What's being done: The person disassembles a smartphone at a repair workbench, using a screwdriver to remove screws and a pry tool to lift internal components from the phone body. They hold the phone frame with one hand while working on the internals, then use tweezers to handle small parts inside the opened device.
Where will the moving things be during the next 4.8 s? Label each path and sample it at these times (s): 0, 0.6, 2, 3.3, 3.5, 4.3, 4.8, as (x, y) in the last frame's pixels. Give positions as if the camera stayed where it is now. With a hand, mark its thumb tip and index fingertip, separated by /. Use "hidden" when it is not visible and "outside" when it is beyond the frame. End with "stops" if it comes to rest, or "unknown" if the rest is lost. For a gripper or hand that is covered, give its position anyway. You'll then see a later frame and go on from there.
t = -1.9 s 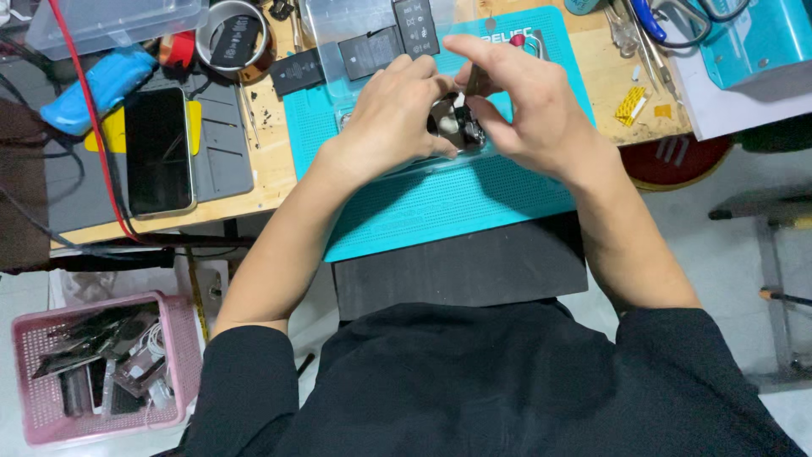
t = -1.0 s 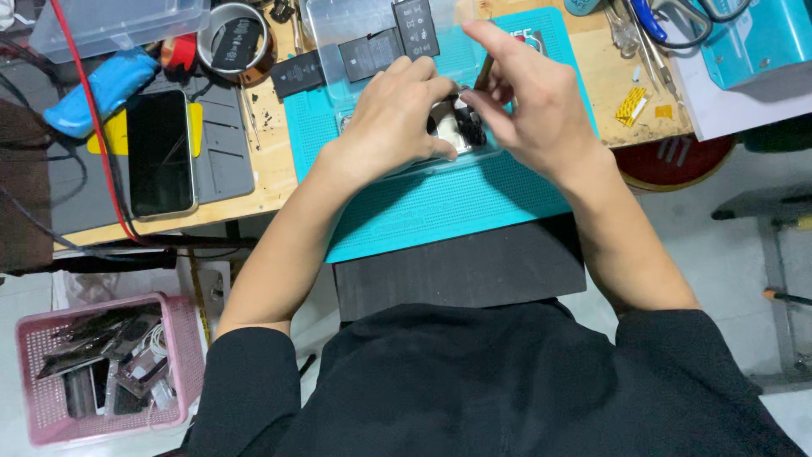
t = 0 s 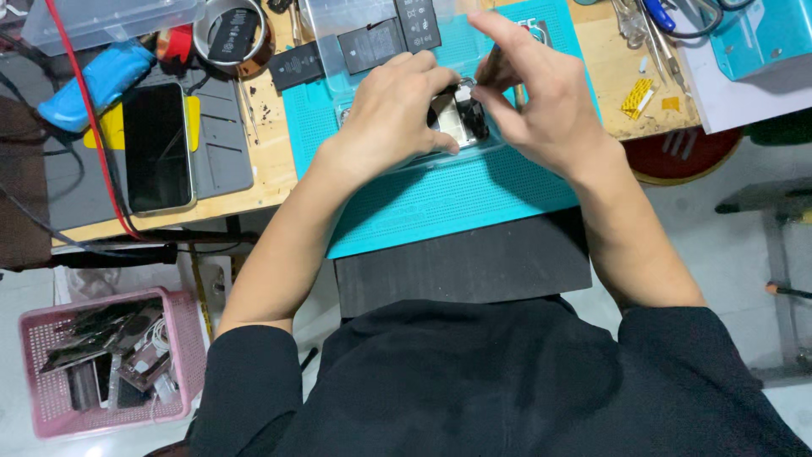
bronze screwdriver with blue cap: (490, 65) (487, 70) (517, 40) (512, 92) (513, 91) (495, 88) (497, 86)
left hand: (451, 151)/(448, 88) (452, 152)/(452, 84) (451, 152)/(451, 85) (452, 152)/(456, 75) stops
right hand: (476, 93)/(477, 23) (469, 102)/(479, 21) (510, 47)/(513, 31) (500, 110)/(505, 60) (498, 106)/(501, 63) (499, 107)/(484, 69) (499, 100)/(486, 56)

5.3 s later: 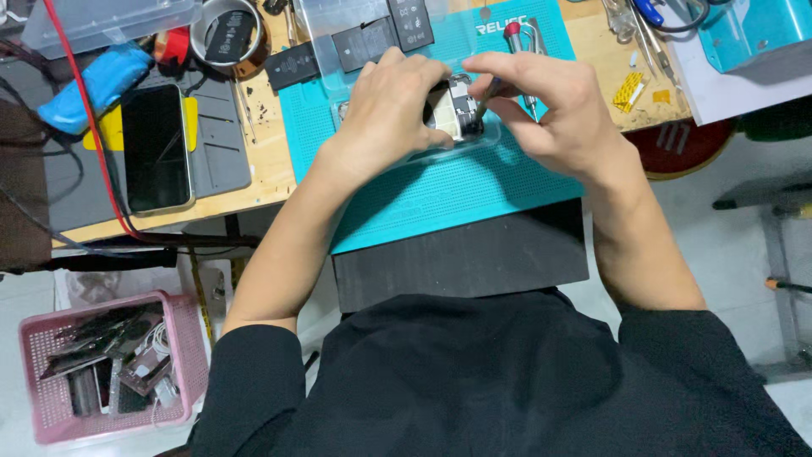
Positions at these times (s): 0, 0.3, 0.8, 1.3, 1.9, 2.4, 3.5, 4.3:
bronze screwdriver with blue cap: (490, 89) (487, 88) (488, 82) (491, 81) (495, 77) (512, 32) (490, 29) (509, 42)
right hand: (493, 98)/(477, 62) (482, 109)/(477, 66) (482, 107)/(481, 43) (475, 102)/(474, 38) (483, 104)/(486, 32) (502, 27)/(500, 19) (486, 23)/(489, 31) (500, 52)/(500, 41)

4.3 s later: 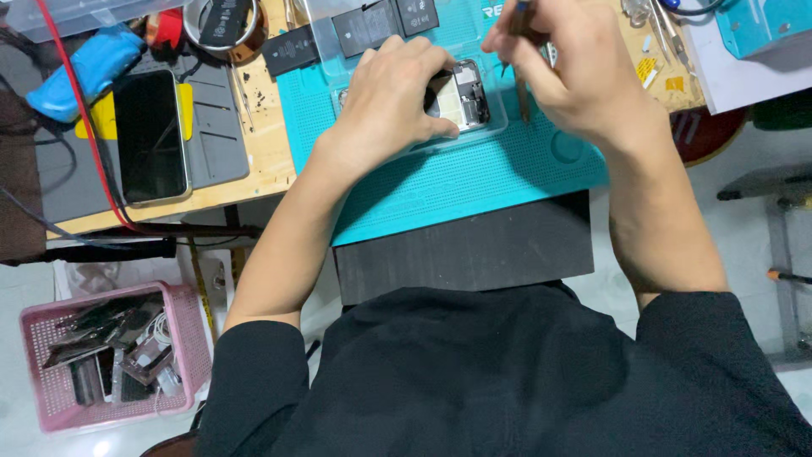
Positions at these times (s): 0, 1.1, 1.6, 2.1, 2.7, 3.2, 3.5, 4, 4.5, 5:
bronze screwdriver with blue cap: (516, 25) (511, 73) (497, 80) (494, 77) (499, 70) (499, 70) (496, 79) stops
left hand: (452, 132)/(448, 70) (448, 135)/(446, 69) (447, 136)/(446, 70) (447, 135)/(444, 69) (448, 135)/(446, 70) (448, 134)/(445, 69) (448, 135)/(446, 69) (447, 135)/(445, 70) (435, 141)/(435, 76) (446, 132)/(444, 72)
right hand: (507, 36)/(507, 24) (488, 89)/(499, 43) (491, 103)/(494, 56) (487, 99)/(487, 45) (489, 92)/(481, 33) (490, 91)/(484, 34) (492, 98)/(479, 43) (497, 99)/(485, 39) (491, 100)/(494, 38) (489, 100)/(488, 38)

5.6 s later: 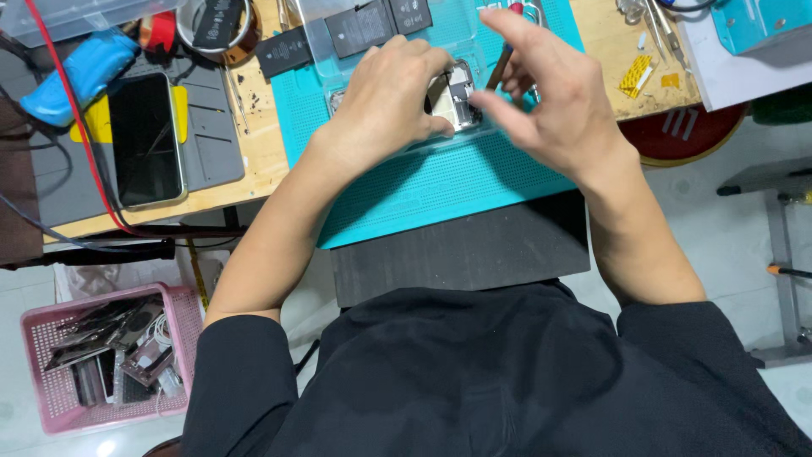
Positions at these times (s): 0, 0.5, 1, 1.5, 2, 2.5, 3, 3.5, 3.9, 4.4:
bronze screwdriver with blue cap: (499, 67) (494, 69) (489, 41) (471, 21) (503, 39) (531, 55) (532, 63) (510, 67) stops
right hand: (488, 91)/(495, 21) (483, 100)/(491, 22) (514, 56)/(524, 13) (497, 9)/(486, 32) unknown

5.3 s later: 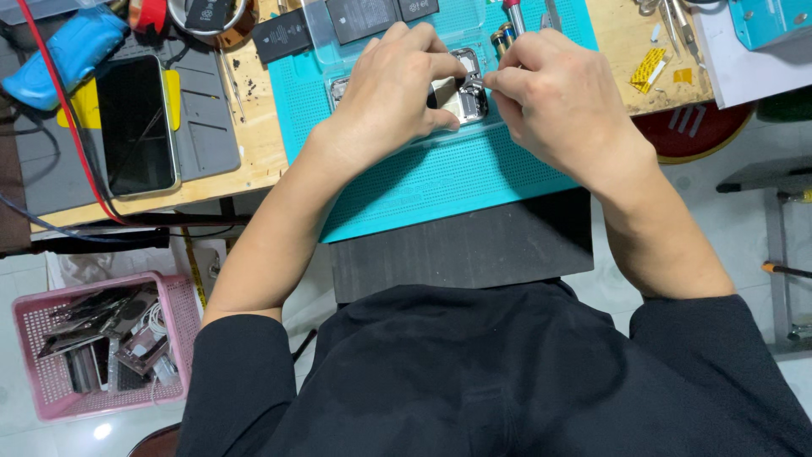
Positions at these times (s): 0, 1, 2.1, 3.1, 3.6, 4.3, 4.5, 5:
thin metal pry tool: (483, 83) (483, 84) (476, 82) (510, 58) (483, 73) (495, 80) (493, 77) (488, 91)
left hand: (451, 126)/(460, 71) (455, 128)/(460, 87) (453, 125)/(459, 79) (452, 125)/(462, 76) (454, 127)/(455, 72) (454, 129)/(445, 104) stops
right hand: (501, 89)/(500, 89) (501, 90)/(501, 88) (490, 92)/(490, 88) (530, 71)/(528, 66) (510, 82)/(502, 79) (526, 79)/(517, 83) (524, 75)/(516, 80) (517, 86)/(508, 91)

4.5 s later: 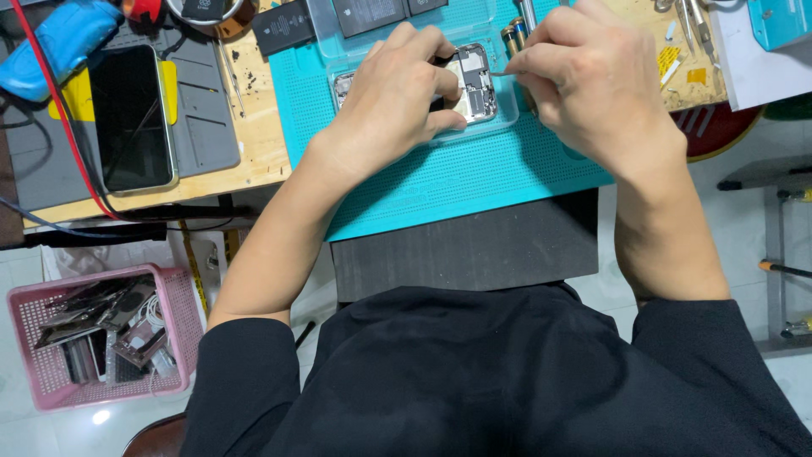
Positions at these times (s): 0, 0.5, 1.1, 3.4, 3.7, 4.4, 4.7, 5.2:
curved metal tweezers: hidden hidden hidden hidden (542, 22) (530, 70) stops
left hand: (459, 126)/(450, 102) (460, 126)/(451, 104) (462, 125)/(450, 104) (458, 126)/(463, 82) (461, 127)/(464, 85) (462, 127)/(459, 94) stops

